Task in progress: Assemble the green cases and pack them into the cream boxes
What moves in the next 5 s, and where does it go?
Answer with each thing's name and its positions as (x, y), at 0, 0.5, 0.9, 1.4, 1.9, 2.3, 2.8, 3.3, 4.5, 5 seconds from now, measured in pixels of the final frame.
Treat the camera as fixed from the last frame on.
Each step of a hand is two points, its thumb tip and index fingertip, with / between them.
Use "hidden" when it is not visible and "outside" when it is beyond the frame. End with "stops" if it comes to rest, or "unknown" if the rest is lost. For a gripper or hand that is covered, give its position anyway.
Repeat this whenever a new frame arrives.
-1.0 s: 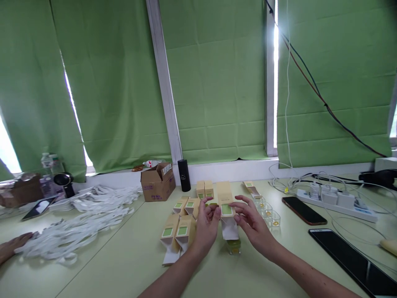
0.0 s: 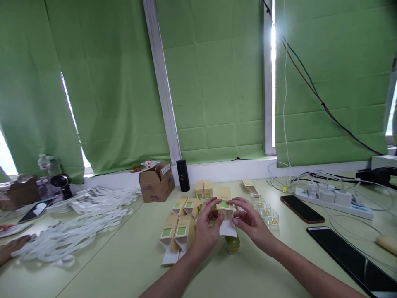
left hand: (224, 213)/(222, 202) (226, 214)/(224, 205) (226, 216)/(224, 207) (231, 228)/(224, 200) (228, 221)/(223, 201) (225, 217)/(220, 203) (225, 216)/(219, 205) (226, 217)/(220, 205) (227, 214)/(220, 206) (225, 213)/(220, 208)
right hand: (233, 218)/(228, 204) (233, 215)/(229, 204) (232, 213)/(229, 205) (235, 210)/(232, 201) (234, 212)/(230, 203) (235, 215)/(229, 206) (234, 219)/(228, 208) (232, 221)/(228, 208) (233, 217)/(227, 207) (232, 217)/(227, 208)

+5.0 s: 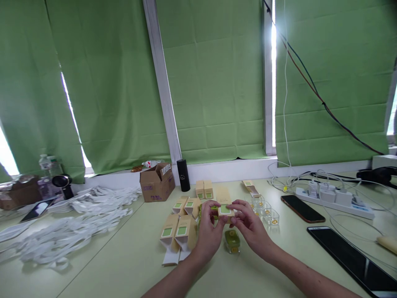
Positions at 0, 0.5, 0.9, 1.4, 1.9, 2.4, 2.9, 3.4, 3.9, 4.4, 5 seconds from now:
cream paper box: (225, 208) (224, 206) (222, 198) (218, 198) (211, 203) (220, 215) (226, 225) (227, 227) (226, 227) (228, 230) (230, 233)
assembled green case with clear cover: (233, 242) (233, 242) (233, 242) (233, 242) (232, 242) (237, 236) (241, 231) (241, 231) (241, 230) (240, 206) (232, 210)
left hand: (226, 213)/(220, 207) (225, 214)/(220, 206) (224, 217)/(221, 199) (219, 212)/(209, 198) (214, 210)/(205, 200) (219, 225)/(217, 209) (220, 235)/(220, 217) (221, 218)/(221, 212) (221, 216)/(220, 208) (220, 218)/(221, 206) (222, 219)/(223, 207)
right hand: (233, 217)/(227, 208) (233, 216)/(227, 206) (234, 217)/(231, 196) (236, 228)/(232, 200) (232, 234)/(226, 222) (245, 244)/(236, 233) (246, 238)/(240, 229) (248, 237)/(240, 226) (248, 235)/(242, 228) (244, 208)/(240, 200) (237, 212)/(232, 204)

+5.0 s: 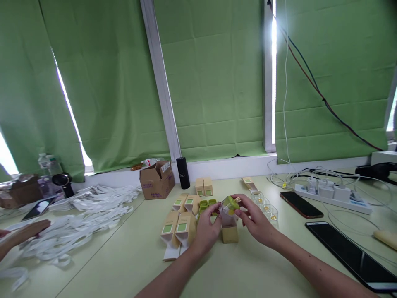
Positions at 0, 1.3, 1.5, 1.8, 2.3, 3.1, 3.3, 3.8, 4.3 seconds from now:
assembled green case with clear cover: (231, 206) (229, 219) (228, 220) (228, 221) (228, 223) stops
right hand: (236, 208)/(231, 200) (234, 224)/(231, 218) (234, 218)/(230, 221) (232, 214)/(228, 218) (231, 218)/(227, 223) (233, 214)/(229, 222) (237, 207)/(233, 211) (234, 209)/(233, 207) (234, 210)/(233, 207)

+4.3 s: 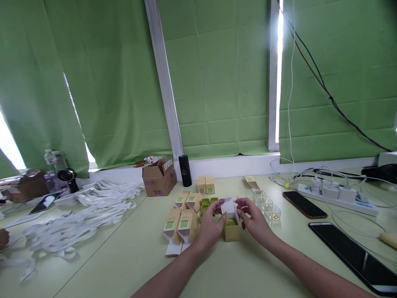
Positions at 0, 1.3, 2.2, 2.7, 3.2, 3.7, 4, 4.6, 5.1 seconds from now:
left hand: (225, 217)/(225, 201) (226, 219)/(226, 203) (227, 218)/(228, 215) (221, 220)/(227, 217) (225, 226)/(229, 227) (226, 227)/(227, 229) (227, 229)/(227, 231) (221, 215)/(226, 216) (218, 215)/(223, 217)
right hand: (236, 209)/(235, 205) (231, 213)/(233, 208) (235, 213)/(233, 210) (235, 216)/(235, 218) (237, 222)/(235, 225) (239, 224)/(237, 228) (239, 226)/(238, 230) (242, 228)/(236, 222) (243, 218)/(241, 213)

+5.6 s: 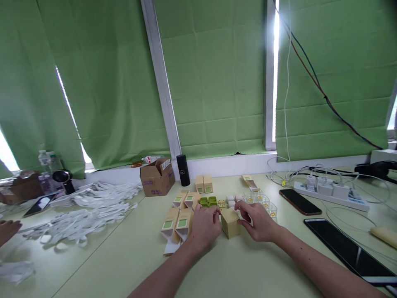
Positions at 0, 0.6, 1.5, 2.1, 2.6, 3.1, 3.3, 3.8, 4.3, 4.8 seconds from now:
cream paper box: (230, 223) (231, 222) (226, 191) (221, 186) (218, 183) (218, 182) stops
left hand: (216, 214)/(222, 217) (215, 211)/(220, 213) (222, 195)/(230, 184) unknown
right hand: (242, 221)/(237, 213) (248, 208)/(243, 206) (244, 210)/(240, 207) (240, 213)/(236, 211) (238, 213)/(235, 212) (238, 215)/(235, 213) (238, 216)/(235, 214) (237, 217)/(234, 215) (235, 222)/(233, 220) (234, 231)/(233, 233)

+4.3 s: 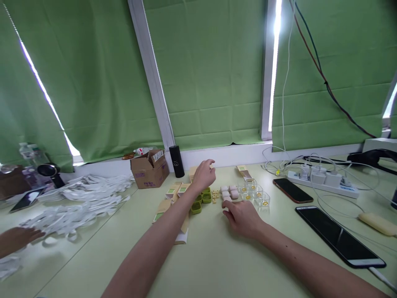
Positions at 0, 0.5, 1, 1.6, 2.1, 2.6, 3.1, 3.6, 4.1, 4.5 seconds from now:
green case shell: (196, 208) (196, 208) (198, 208) (215, 210) (216, 206) (216, 205) (215, 207) (217, 204) (217, 212) (212, 204)
left hand: (213, 169)/(214, 163) (195, 209)/(193, 214) (192, 213)/(195, 219) (210, 217)/(214, 223) (209, 213)/(214, 204) (212, 210)/(211, 200) (211, 205)/(211, 206) (208, 207)/(210, 198) (211, 216)/(221, 205) (211, 212)/(213, 196)
right hand: (227, 212)/(225, 211) (226, 222)/(225, 224) (226, 222)/(224, 224) (221, 216)/(216, 204) (222, 212)/(219, 199) (224, 214)/(219, 197) (223, 213)/(217, 199) (221, 212)/(219, 199) (218, 213)/(217, 206) (230, 196)/(228, 195)

